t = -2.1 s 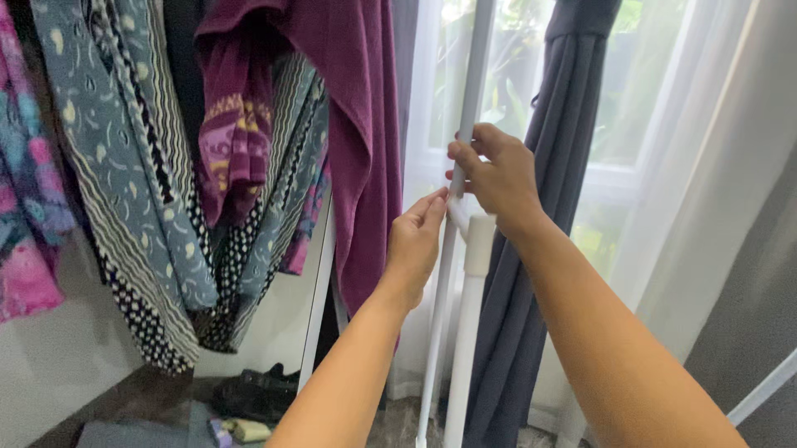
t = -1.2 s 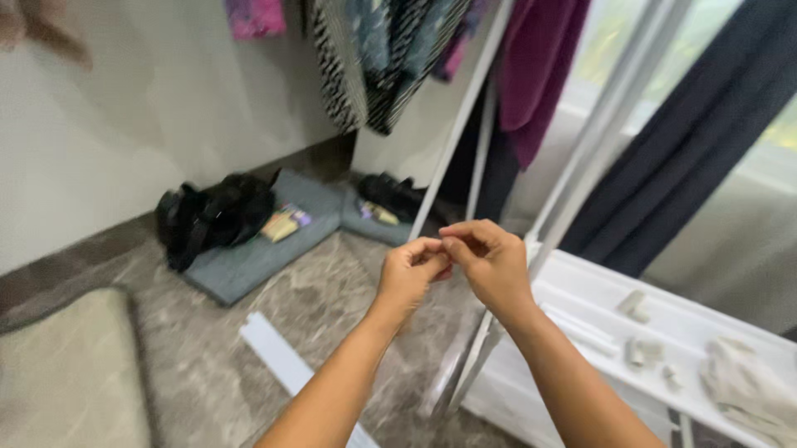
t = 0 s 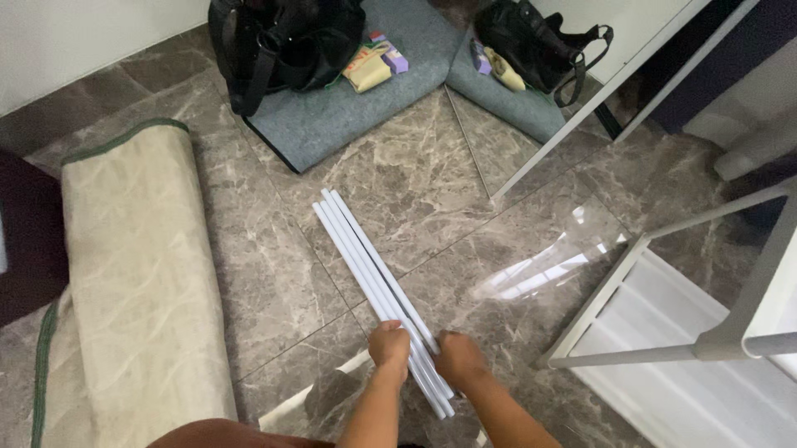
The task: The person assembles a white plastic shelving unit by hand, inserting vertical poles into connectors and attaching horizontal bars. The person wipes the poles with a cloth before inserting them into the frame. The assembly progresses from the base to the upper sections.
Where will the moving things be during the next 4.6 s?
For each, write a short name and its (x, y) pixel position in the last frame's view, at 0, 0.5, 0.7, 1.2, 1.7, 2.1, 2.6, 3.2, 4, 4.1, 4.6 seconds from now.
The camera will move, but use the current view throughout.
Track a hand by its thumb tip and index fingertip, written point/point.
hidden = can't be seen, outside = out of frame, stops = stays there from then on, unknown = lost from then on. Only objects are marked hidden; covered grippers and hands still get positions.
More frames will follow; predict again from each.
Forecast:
long white pole: (391, 291) (432, 207) (547, 41) hidden hidden hidden hidden hidden hidden hidden hidden
left hand: (400, 335)/(399, 322) (452, 272)/(448, 259) (540, 217)/(533, 206) unknown
right hand: (437, 353)/(441, 346) (467, 325)/(471, 312) (550, 294)/(546, 272) unknown

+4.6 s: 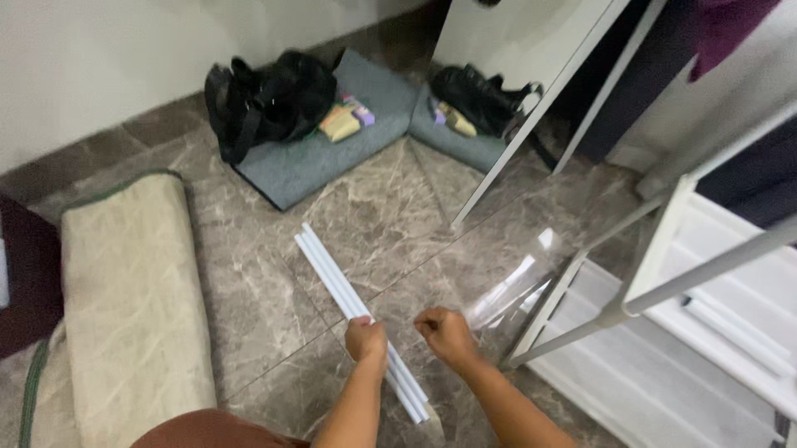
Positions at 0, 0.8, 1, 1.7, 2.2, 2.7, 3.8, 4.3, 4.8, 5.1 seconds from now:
long white pole: (364, 314) (364, 314) (425, 258) (450, 247) hidden hidden hidden hidden hidden hidden
left hand: (379, 325)/(368, 320) (407, 339)/(400, 324) (432, 335)/(429, 320) (451, 301)/(438, 293) (755, 212)/(709, 166) unknown
right hand: (421, 327)/(419, 321) (435, 356)/(435, 344) (461, 348)/(457, 339) (472, 344)/(473, 329) (608, 329)/(618, 302) unknown

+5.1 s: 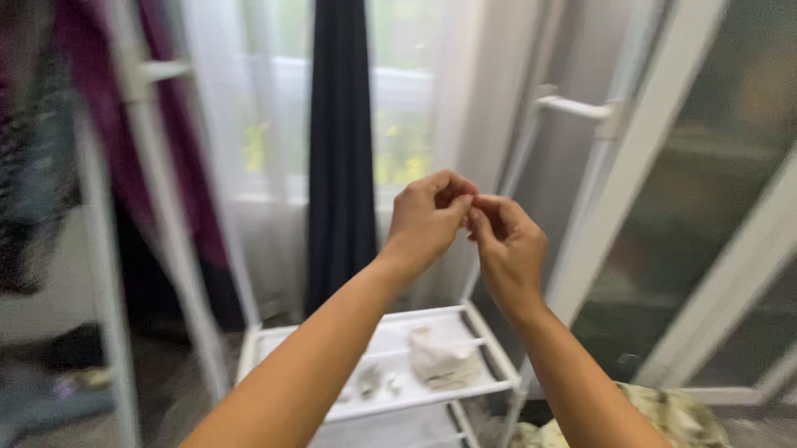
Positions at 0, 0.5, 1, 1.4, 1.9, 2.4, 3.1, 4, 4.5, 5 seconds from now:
long white pole: outside outside outside outside outside outside outside (348, 210) (459, 312) (464, 305)
long white pole: outside outside outside outside outside outside outside (368, 271) (423, 363) (443, 367)
left hand: (469, 196)/(473, 195) (143, 397)/(148, 390) outside outside outside outside outside (396, 280)/(372, 273) (427, 351)/(419, 340) (445, 368)/(423, 349)
right hand: (473, 210)/(472, 202) (157, 405)/(156, 397) outside outside outside outside outside (391, 316)/(391, 302) (465, 339)/(468, 336) (468, 335)/(471, 330)

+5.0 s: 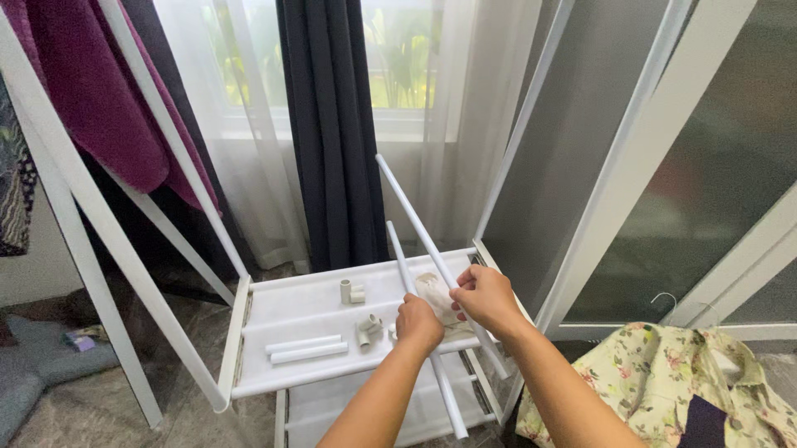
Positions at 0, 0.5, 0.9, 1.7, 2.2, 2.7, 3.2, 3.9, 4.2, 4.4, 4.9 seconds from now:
long white pole: (442, 265) (432, 229) (473, 149) outside outside outside outside outside outside outside outside
left hand: (433, 322)/(411, 304) (423, 326)/(418, 320) (464, 296)/(466, 264) (563, 68)/(561, 59) outside outside outside outside outside outside (554, 45)/(560, 44)
right hand: (453, 291)/(457, 285) (451, 279)/(454, 272) (474, 242)/(475, 234) outside outside outside outside outside outside outside outside

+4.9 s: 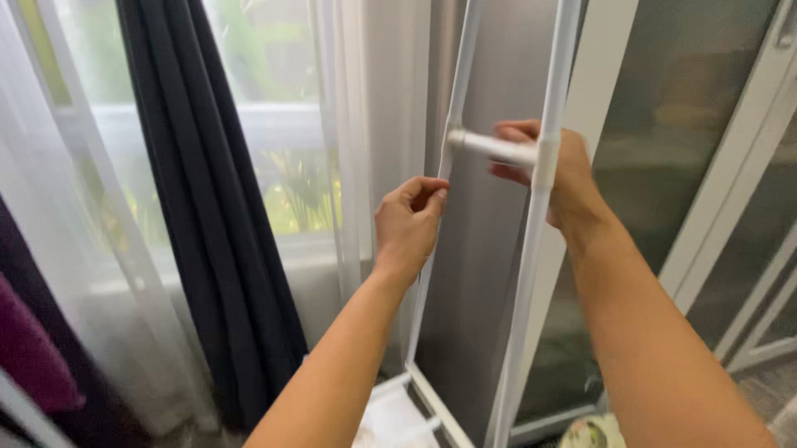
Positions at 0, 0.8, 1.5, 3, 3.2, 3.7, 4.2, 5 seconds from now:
long white pole: outside outside (337, 342) (349, 381) (350, 380) (343, 390) stops
beige plastic connector: (298, 434) (298, 434) (298, 434) (298, 434) (298, 434) (298, 434) (314, 377) (191, 48)
left hand: (440, 193)/(446, 189) (350, 442)/(356, 438) (339, 325)/(340, 328) (353, 386)/(333, 375) (356, 385)/(334, 373) (300, 372)/(290, 371) (254, 363)/(263, 358) outside
right hand: (507, 131)/(500, 134) outside (360, 381)/(362, 378) (360, 421)/(373, 406) (359, 421)/(373, 395) (328, 417)/(319, 395) (304, 349)/(307, 346) outside

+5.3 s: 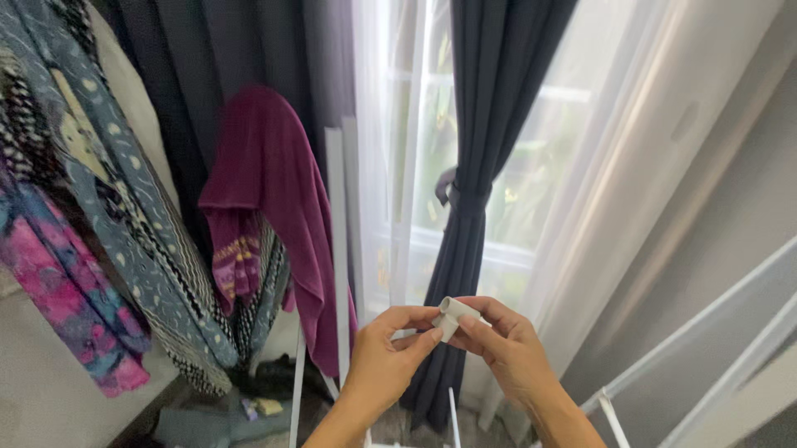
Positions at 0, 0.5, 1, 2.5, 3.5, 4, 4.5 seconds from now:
beige plastic connector: (453, 317) (380, 141) (322, 102) (317, 112) (319, 117) (320, 129) (315, 123)
left hand: (437, 330)/(438, 312) (328, 171)/(303, 130) (321, 151)/(307, 143) (336, 152)/(330, 140) (343, 149)/(334, 137) (315, 102)/(335, 95) (305, 95)/(339, 101)
right hand: (468, 316)/(453, 306) (405, 137)/(394, 139) (334, 85)/(331, 102) (323, 95)/(323, 101) (326, 102)/(321, 96) (324, 104)/(316, 100) (318, 92)/(306, 90)

